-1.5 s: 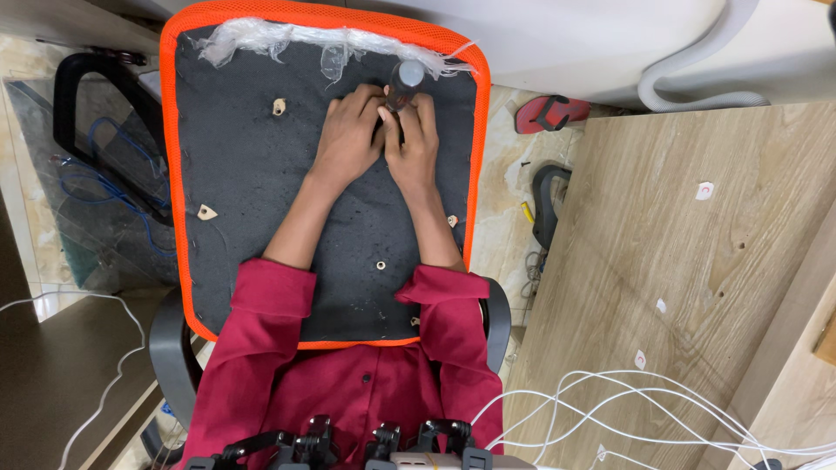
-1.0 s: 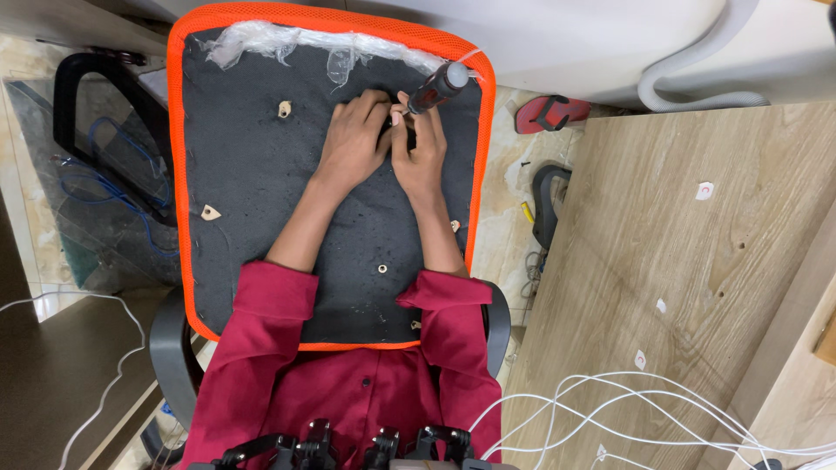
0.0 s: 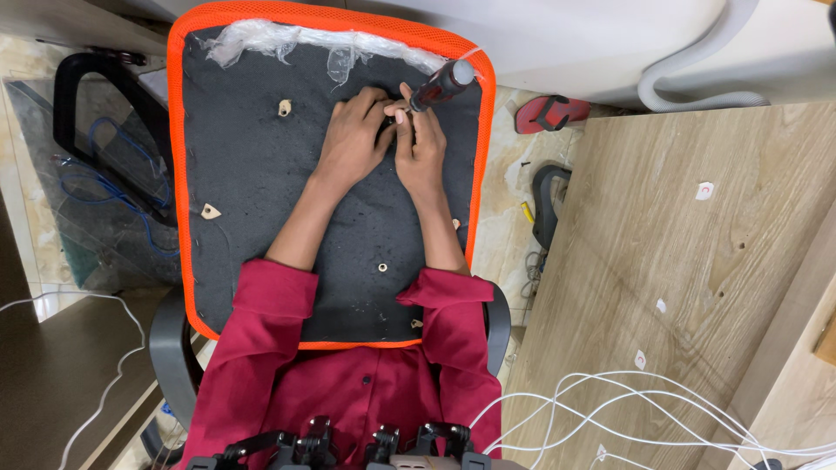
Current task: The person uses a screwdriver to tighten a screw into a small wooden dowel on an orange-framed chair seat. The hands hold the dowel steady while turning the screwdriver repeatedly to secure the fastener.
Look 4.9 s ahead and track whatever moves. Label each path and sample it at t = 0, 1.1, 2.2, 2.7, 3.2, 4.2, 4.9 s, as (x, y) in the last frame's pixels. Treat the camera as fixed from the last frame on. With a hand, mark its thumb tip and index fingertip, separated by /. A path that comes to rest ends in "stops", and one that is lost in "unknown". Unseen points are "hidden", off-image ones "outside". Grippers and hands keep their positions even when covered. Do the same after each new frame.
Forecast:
red and black screwdriver: (436, 89) (437, 88) (443, 88) (446, 88) (446, 86) (450, 91) (453, 87)

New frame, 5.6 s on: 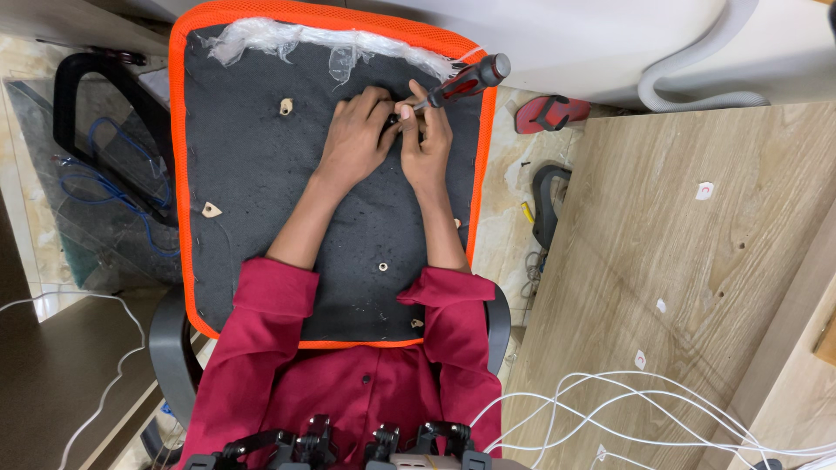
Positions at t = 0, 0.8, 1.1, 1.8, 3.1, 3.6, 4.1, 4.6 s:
red and black screwdriver: (460, 85) (449, 86) (444, 102) (384, 99) (403, 84) (436, 92) (431, 86) (415, 86)
right hand: (402, 107)/(409, 83) (399, 105)/(405, 85) (400, 114)/(405, 93) (391, 112)/(395, 103) (397, 108)/(401, 99) (402, 108)/(406, 98) (404, 108)/(403, 90) (396, 110)/(397, 96)

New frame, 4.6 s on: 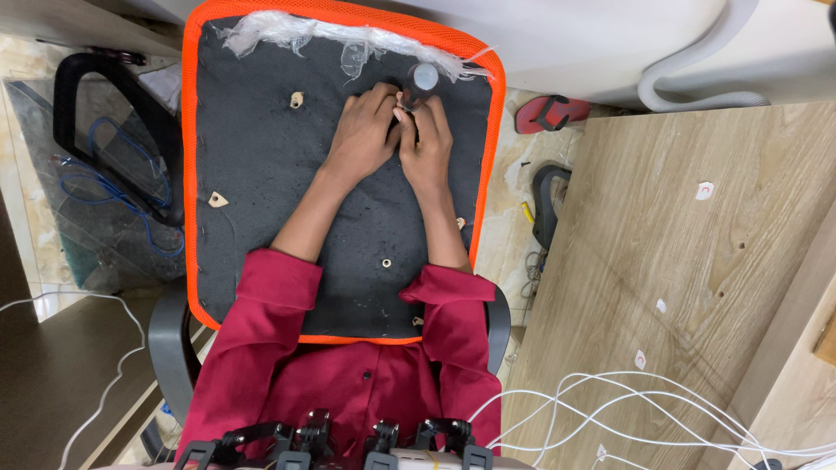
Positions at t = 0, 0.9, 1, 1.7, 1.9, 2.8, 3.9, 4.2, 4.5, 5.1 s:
red and black screwdriver: (418, 87) (403, 91) (417, 83) (445, 74) (431, 84) (449, 74) (456, 83) (451, 89) (459, 85) (460, 84)
right hand: (399, 111)/(400, 98) (403, 114)/(401, 103) (402, 113)/(401, 93) (405, 106)/(410, 89) (405, 108)/(406, 96) (407, 107)/(412, 86) stops

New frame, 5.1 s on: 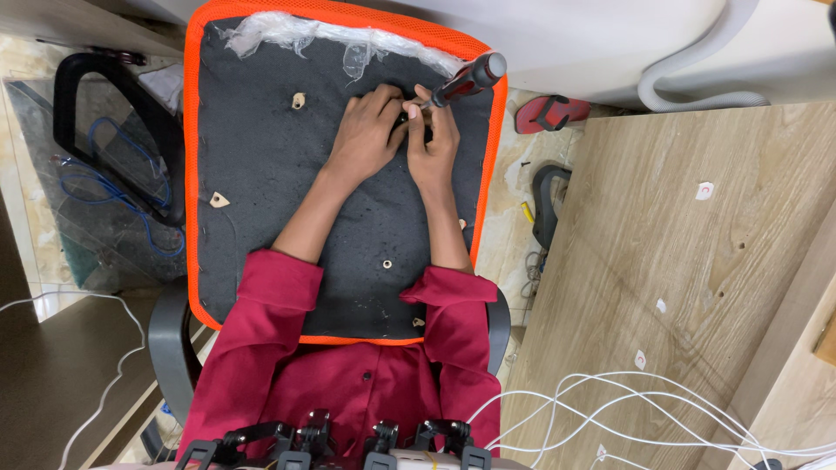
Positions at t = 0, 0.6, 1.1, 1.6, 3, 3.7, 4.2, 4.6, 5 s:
red and black screwdriver: (461, 84) (478, 78) (459, 83) (466, 81) (384, 88) (442, 133) (439, 140) stops
right hand: (412, 106)/(416, 89) (417, 105)/(425, 86) (412, 106)/(416, 86) (414, 107)/(420, 89) (411, 112)/(412, 110) (408, 120)/(404, 116) (398, 116)/(403, 114) stops

